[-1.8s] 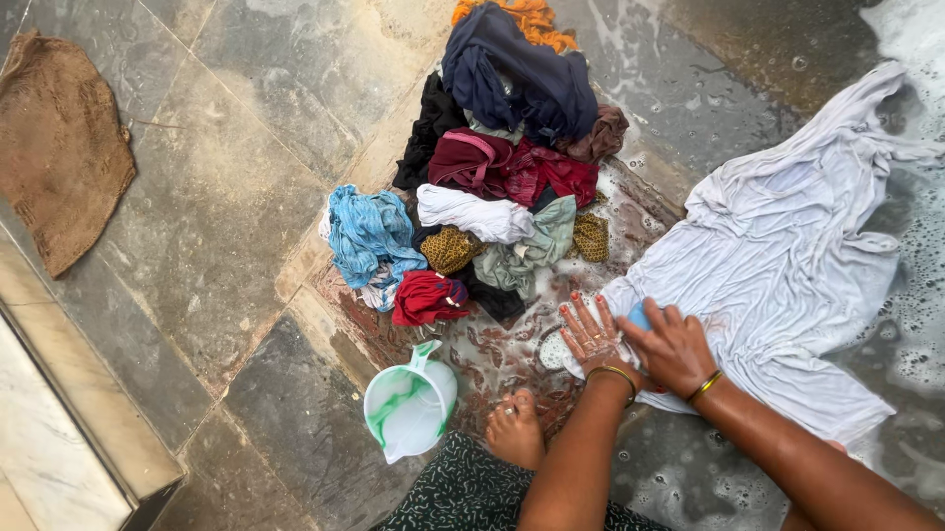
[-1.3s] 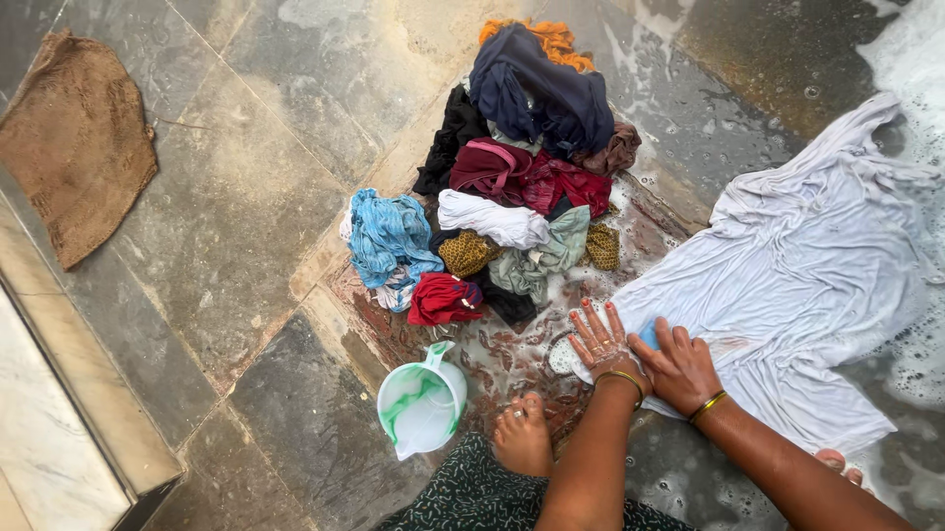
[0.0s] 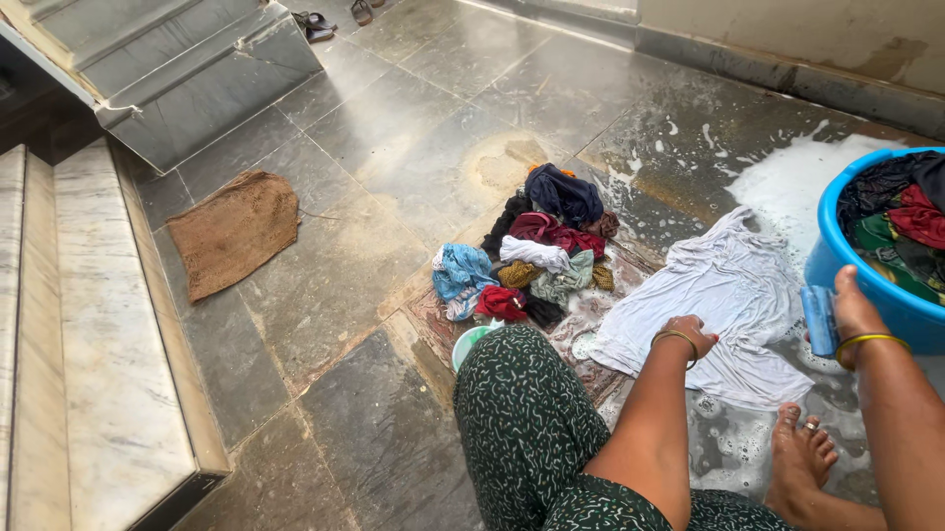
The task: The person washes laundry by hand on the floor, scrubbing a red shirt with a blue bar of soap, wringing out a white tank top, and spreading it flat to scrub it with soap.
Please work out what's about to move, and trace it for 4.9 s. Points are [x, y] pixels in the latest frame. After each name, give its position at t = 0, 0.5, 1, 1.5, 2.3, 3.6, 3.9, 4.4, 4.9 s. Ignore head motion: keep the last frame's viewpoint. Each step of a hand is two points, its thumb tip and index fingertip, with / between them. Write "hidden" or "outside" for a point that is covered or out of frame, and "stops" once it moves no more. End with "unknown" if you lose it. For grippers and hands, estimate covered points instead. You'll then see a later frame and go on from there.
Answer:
white tank top: [712, 310] [717, 304] [705, 289] [721, 274] [715, 269] [721, 261] [726, 260] [706, 260] [725, 269]
blue bar of soap: [818, 320] [780, 377] [741, 369] [643, 318] [747, 289] [730, 277] [705, 273] [669, 292] [633, 313]
left hand: [719, 339]/[700, 330] [705, 387]/[688, 372] [670, 357]/[657, 351] [641, 336]/[604, 313] [666, 351]/[598, 312] stops
right hand: [837, 269]/[812, 297] [762, 361]/[782, 353] [739, 328]/[741, 345] [642, 329]/[647, 301] [712, 297]/[723, 285] [711, 284]/[721, 274] [686, 284]/[690, 272] [663, 307]/[662, 294] [641, 317]/[638, 302]

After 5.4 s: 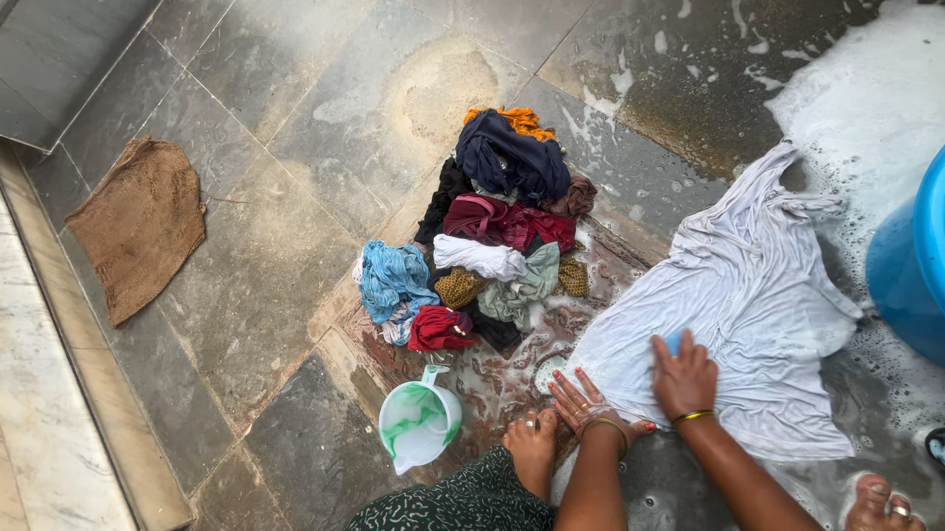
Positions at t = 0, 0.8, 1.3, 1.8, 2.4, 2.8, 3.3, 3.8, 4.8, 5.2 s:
white tank top: [731, 313] [725, 309] [725, 312] [732, 313] [709, 326] [715, 338] [693, 337] [709, 329] [735, 310] [737, 315]
blue bar of soap: [672, 345] [682, 327] [623, 354] [628, 361] [645, 352] [810, 305] [802, 285] [807, 254] [739, 324] [713, 342]
left hand: [654, 427]/[571, 370] [646, 427]/[572, 371] [650, 430]/[567, 373] [649, 428]/[568, 371] [649, 429]/[567, 373] [650, 429]/[567, 373] [632, 406]/[591, 354] [579, 360]/[599, 332] [574, 325]/[573, 298] [656, 372]/[647, 365]
right hand: [660, 362]/[660, 338] [665, 348]/[668, 328] [624, 365]/[625, 342] [635, 370]/[636, 350] [638, 363]/[644, 343] [758, 314]/[771, 298] [756, 299]/[766, 286] [780, 272]/[773, 259] [703, 343]/[710, 328] [707, 359]/[709, 340]

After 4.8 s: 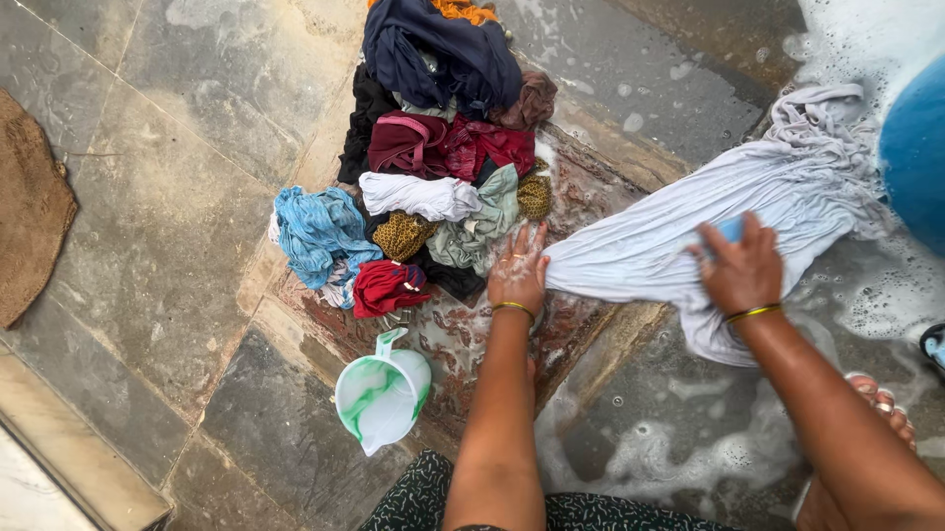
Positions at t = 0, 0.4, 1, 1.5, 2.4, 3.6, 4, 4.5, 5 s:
white tank top: [723, 218] [725, 224] [707, 226] [687, 238] [697, 255] [655, 301] [659, 299] [663, 283] [667, 282]
blue bar of soap: [727, 232] [698, 255] [778, 248] [795, 226] [603, 346] [775, 216] [653, 253] [634, 234] [626, 245]
left hand: [545, 259]/[540, 226] [638, 299]/[629, 292] [541, 292]/[547, 277] [653, 384]/[655, 372] [658, 468]/[672, 449] [542, 407]/[533, 400] [647, 335]/[595, 277] [645, 325]/[585, 274] [647, 325]/[583, 275]
right hand: [687, 257]/[694, 239] [692, 274]/[693, 253] [732, 269]/[738, 251] [745, 249]/[751, 227] [619, 359]/[593, 358] [720, 239]/[730, 223] [643, 277]/[641, 255] [624, 258]/[619, 238] [623, 260]/[622, 238]

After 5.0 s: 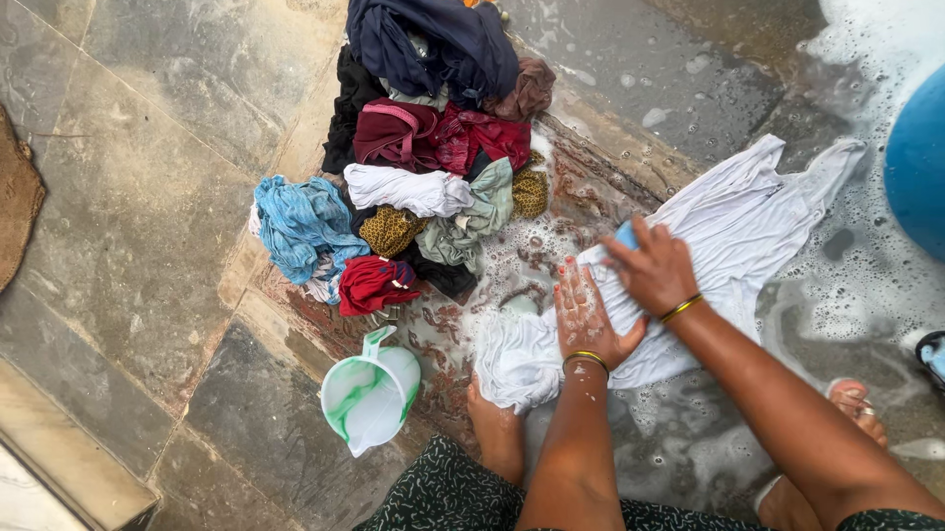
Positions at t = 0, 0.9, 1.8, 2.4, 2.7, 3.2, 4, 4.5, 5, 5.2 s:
blue bar of soap: [626, 237] [616, 265] [793, 156] [745, 187] [766, 197] [758, 202] [631, 251] [738, 219] [487, 153] [487, 153]
right hand: [623, 253]/[622, 231] [628, 267]/[631, 244] [740, 173]/[754, 164] [708, 206]/[729, 192] [718, 219]/[731, 204] [707, 225]/[719, 205] [636, 261]/[631, 237] [757, 170]/[750, 187] [593, 282]/[595, 252] [763, 220]/[779, 181]

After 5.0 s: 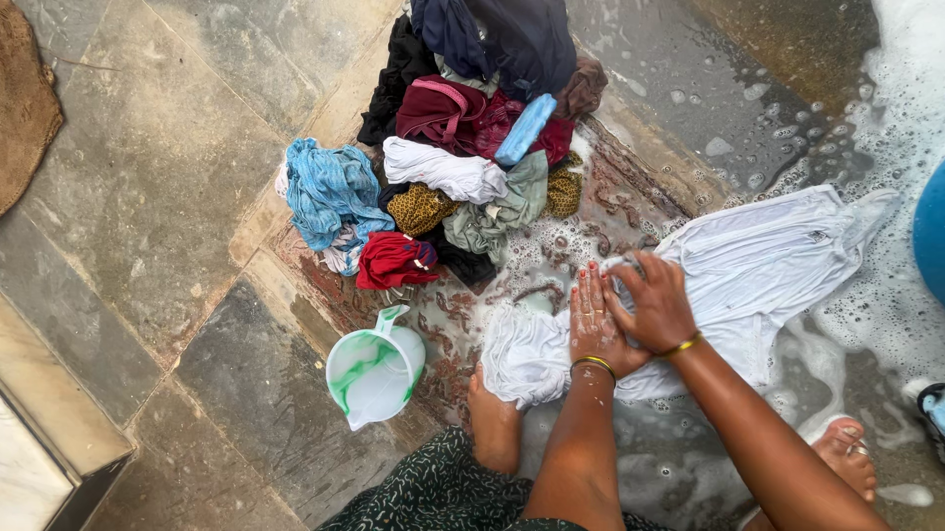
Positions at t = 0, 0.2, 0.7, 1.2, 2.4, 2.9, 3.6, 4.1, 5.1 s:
white tank top: [709, 288] [698, 292] [704, 294] [691, 292] [662, 319] [656, 310] [631, 328] [687, 285] [693, 276]
left hand: [658, 336]/[605, 269] [659, 327]/[600, 264] [645, 324]/[599, 269] [648, 322]/[602, 267] [647, 326]/[605, 267] stops
right hand: [618, 282]/[625, 252] [802, 243]/[825, 206] [812, 212]/[833, 181] [785, 201]/[791, 169] [696, 229]/[733, 196] [708, 212]/[734, 173] [628, 269]/[630, 238] [660, 255]/[666, 222] [625, 274]/[616, 233]

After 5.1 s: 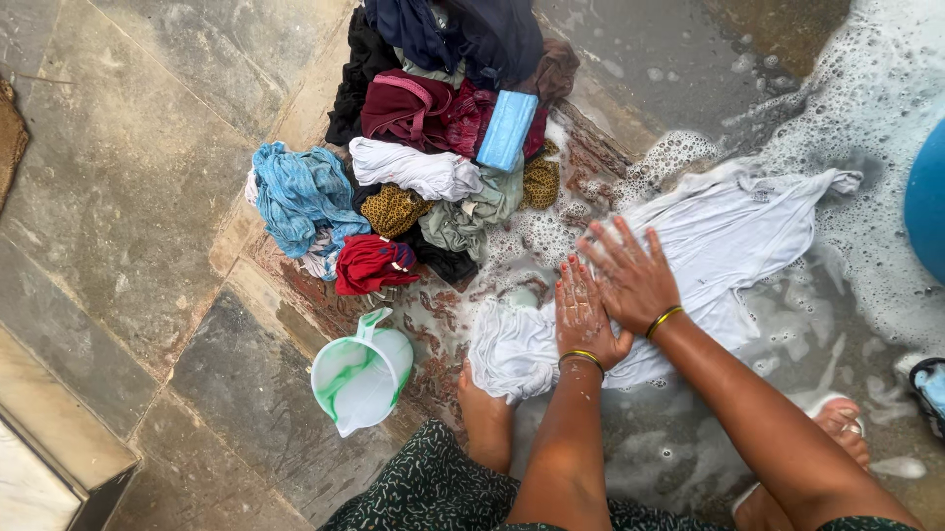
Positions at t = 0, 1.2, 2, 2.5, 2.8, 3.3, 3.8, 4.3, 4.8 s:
white tank top: [679, 265] [791, 47] [729, 202] [759, 210] [738, 213] [751, 205] [737, 199] [742, 202] [734, 208]
left hand: [631, 318]/[582, 264] [624, 267]/[637, 255] [638, 312]/[603, 227] [609, 305]/[558, 220] [611, 321]/[555, 222] [613, 332]/[565, 235] [612, 318]/[537, 239] [613, 319]/[527, 235] [606, 320]/[535, 227]
right hand: [610, 267]/[599, 225] outside [633, 326]/[659, 275] [609, 279]/[626, 232] [734, 153]/[776, 105] [558, 203]/[553, 155] [565, 222]/[564, 181] [645, 152]/[658, 110] [655, 168]/[660, 126]

